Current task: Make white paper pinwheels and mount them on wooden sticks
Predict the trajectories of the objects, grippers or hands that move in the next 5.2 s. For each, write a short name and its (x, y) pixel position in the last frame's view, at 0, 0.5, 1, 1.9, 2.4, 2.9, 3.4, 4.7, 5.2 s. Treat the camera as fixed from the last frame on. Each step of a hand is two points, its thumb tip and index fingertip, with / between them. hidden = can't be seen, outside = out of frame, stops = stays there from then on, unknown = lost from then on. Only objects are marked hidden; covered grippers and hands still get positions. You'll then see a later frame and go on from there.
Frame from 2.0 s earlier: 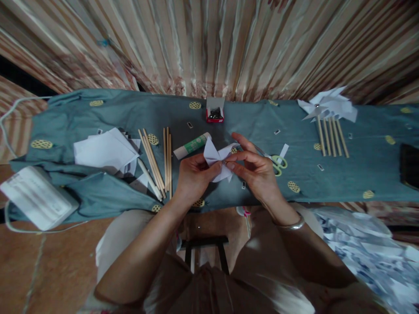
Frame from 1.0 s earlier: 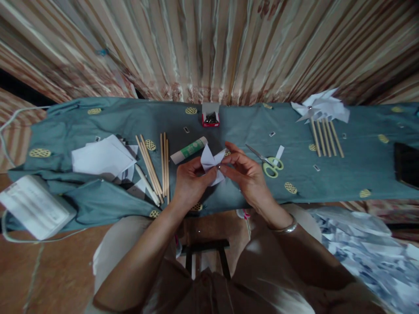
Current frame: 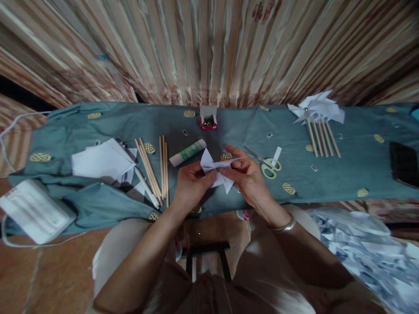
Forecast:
right hand: (219, 170)/(224, 149) (221, 168)/(226, 149) (219, 167)/(226, 151) (219, 166)/(225, 152) (219, 166)/(224, 154) (219, 167)/(224, 156) (218, 166)/(223, 159) (220, 165)/(225, 154) (219, 167)/(221, 157)

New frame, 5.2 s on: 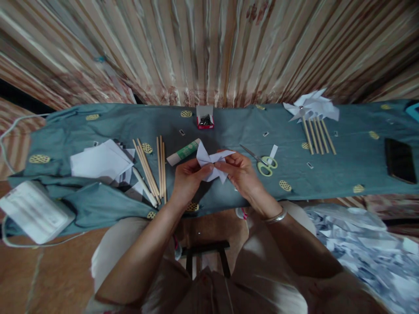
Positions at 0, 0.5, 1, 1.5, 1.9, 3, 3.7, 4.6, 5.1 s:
white paper pinwheel: (213, 163) (212, 165) (211, 164) (210, 165) (216, 159) (220, 156) (219, 167) (217, 177) (223, 178)
wooden stick: (159, 167) (159, 167) (159, 167) (159, 167) (159, 167) (158, 163) (187, 180) (213, 196) (215, 194)
left hand: (218, 164)/(212, 163) (215, 165)/(210, 163) (215, 164)/(211, 163) (213, 165)/(211, 163) (174, 150)/(182, 152) (155, 156)/(152, 147) (192, 171)/(189, 166) (222, 188)/(216, 187) (222, 187)/(221, 191)
right hand: (215, 165)/(217, 156) (214, 167)/(217, 155) (214, 166)/(217, 159) (212, 166)/(217, 160) (219, 160)/(225, 155) (223, 158)/(229, 154) (224, 170)/(228, 162) (228, 177)/(225, 176) (235, 177)/(232, 174)

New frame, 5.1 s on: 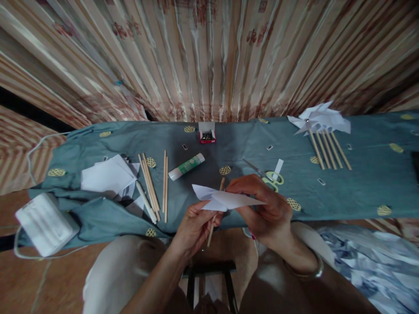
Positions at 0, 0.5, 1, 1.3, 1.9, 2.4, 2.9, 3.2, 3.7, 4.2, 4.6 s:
white paper pinwheel: (221, 198) (222, 197) (222, 195) (221, 190) (218, 186) (211, 203) (213, 208) stops
wooden stick: (215, 214) (216, 215) (216, 215) (214, 218) (212, 234) (211, 258) (218, 259) stops
left hand: (221, 208)/(220, 211) (222, 212)/(222, 213) (222, 211)/(220, 212) (222, 210)/(221, 217) (221, 210)/(220, 211) (218, 231)/(214, 229) (221, 232)/(218, 229) (222, 231)/(218, 232) (221, 231)/(218, 232) (222, 233)/(218, 232) (219, 235)/(219, 232)
right hand: (235, 197)/(230, 196) (236, 197)/(230, 195) (234, 197)/(231, 193) (228, 191)/(232, 187) (218, 187)/(220, 180) (210, 204)/(213, 195) (214, 209)/(214, 201) stops

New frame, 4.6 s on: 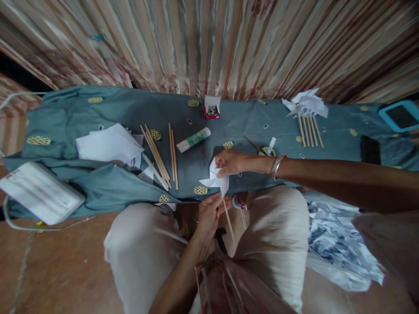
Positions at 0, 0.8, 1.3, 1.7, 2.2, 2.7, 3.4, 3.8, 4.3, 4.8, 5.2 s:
white paper pinwheel: (217, 177) (219, 176) (218, 154) (227, 125) (231, 125) (226, 124) (235, 132) (234, 131) (233, 131) (230, 127) (230, 128)
wooden stick: (227, 211) (226, 213) (224, 196) (226, 167) (227, 164) (226, 161) (230, 168) (230, 167) (230, 167) (227, 163) (228, 163)
left hand: (227, 194)/(224, 195) (228, 195)/(223, 196) (223, 179)/(221, 177) (226, 153)/(225, 149) (231, 154)/(227, 149) (229, 152)/(226, 147) (234, 161)/(232, 153) (233, 159)/(232, 153) (234, 159)/(231, 152) (231, 155)/(228, 149) (233, 155)/(229, 149)
right hand: (219, 177)/(217, 173) (218, 176)/(219, 170) (240, 132)/(231, 138) (249, 122)/(239, 128) (250, 118)/(245, 123) (246, 124)/(240, 129) (242, 120)/(240, 126) (239, 127)/(236, 126) (238, 127)/(235, 126) stops

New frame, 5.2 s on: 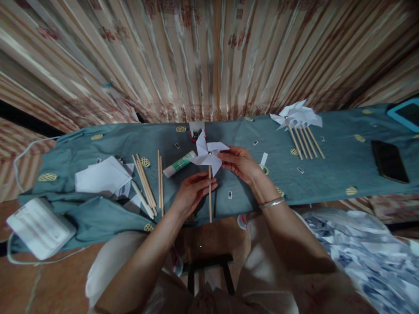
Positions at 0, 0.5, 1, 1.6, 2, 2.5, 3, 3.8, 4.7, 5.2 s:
white paper pinwheel: (209, 154) (208, 153) (212, 155) (213, 156) (216, 159) (217, 160) (217, 160) (211, 157) (205, 153) (193, 145)
wooden stick: (210, 188) (209, 188) (210, 190) (210, 190) (212, 191) (213, 193) (213, 193) (210, 189) (206, 185) (198, 178)
left hand: (215, 181)/(211, 174) (214, 179)/(209, 174) (216, 182)/(210, 176) (216, 182)/(211, 177) (220, 185)/(213, 179) (221, 188)/(215, 182) (220, 188)/(215, 181) (216, 183)/(210, 177) (212, 179)/(205, 174) (201, 172)/(196, 168)
right hand: (215, 156)/(217, 152) (216, 155)/(216, 155) (222, 146)/(223, 148) (222, 147)/(224, 153) (221, 150)/(223, 156) (220, 151)/(219, 151) (218, 154)/(219, 152) (214, 152)/(217, 155) (213, 156)/(216, 157) (204, 168)/(207, 173)

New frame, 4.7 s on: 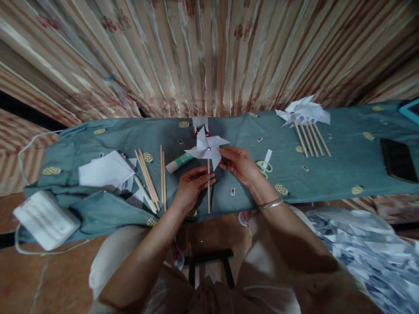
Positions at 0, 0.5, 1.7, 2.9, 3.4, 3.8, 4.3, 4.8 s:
white paper pinwheel: (209, 148) (196, 140) (224, 149) (226, 150) (220, 146) (216, 144) (211, 142) (209, 140)
wooden stick: (209, 181) (201, 174) (214, 181) (216, 182) (211, 178) (211, 176) stops
left hand: (215, 175)/(208, 169) (205, 168)/(200, 164) (220, 181)/(217, 178) (222, 182)/(218, 180) (217, 177)/(213, 175) (217, 175)/(212, 174) (216, 174)/(212, 173) (214, 173)/(210, 171)
right hand: (217, 151)/(220, 153) (207, 164)/(210, 169) (244, 133)/(238, 139) (233, 141)/(234, 145) (233, 142)/(234, 147) (228, 146)/(230, 150) (221, 151)/(221, 155) (239, 142)/(239, 149)

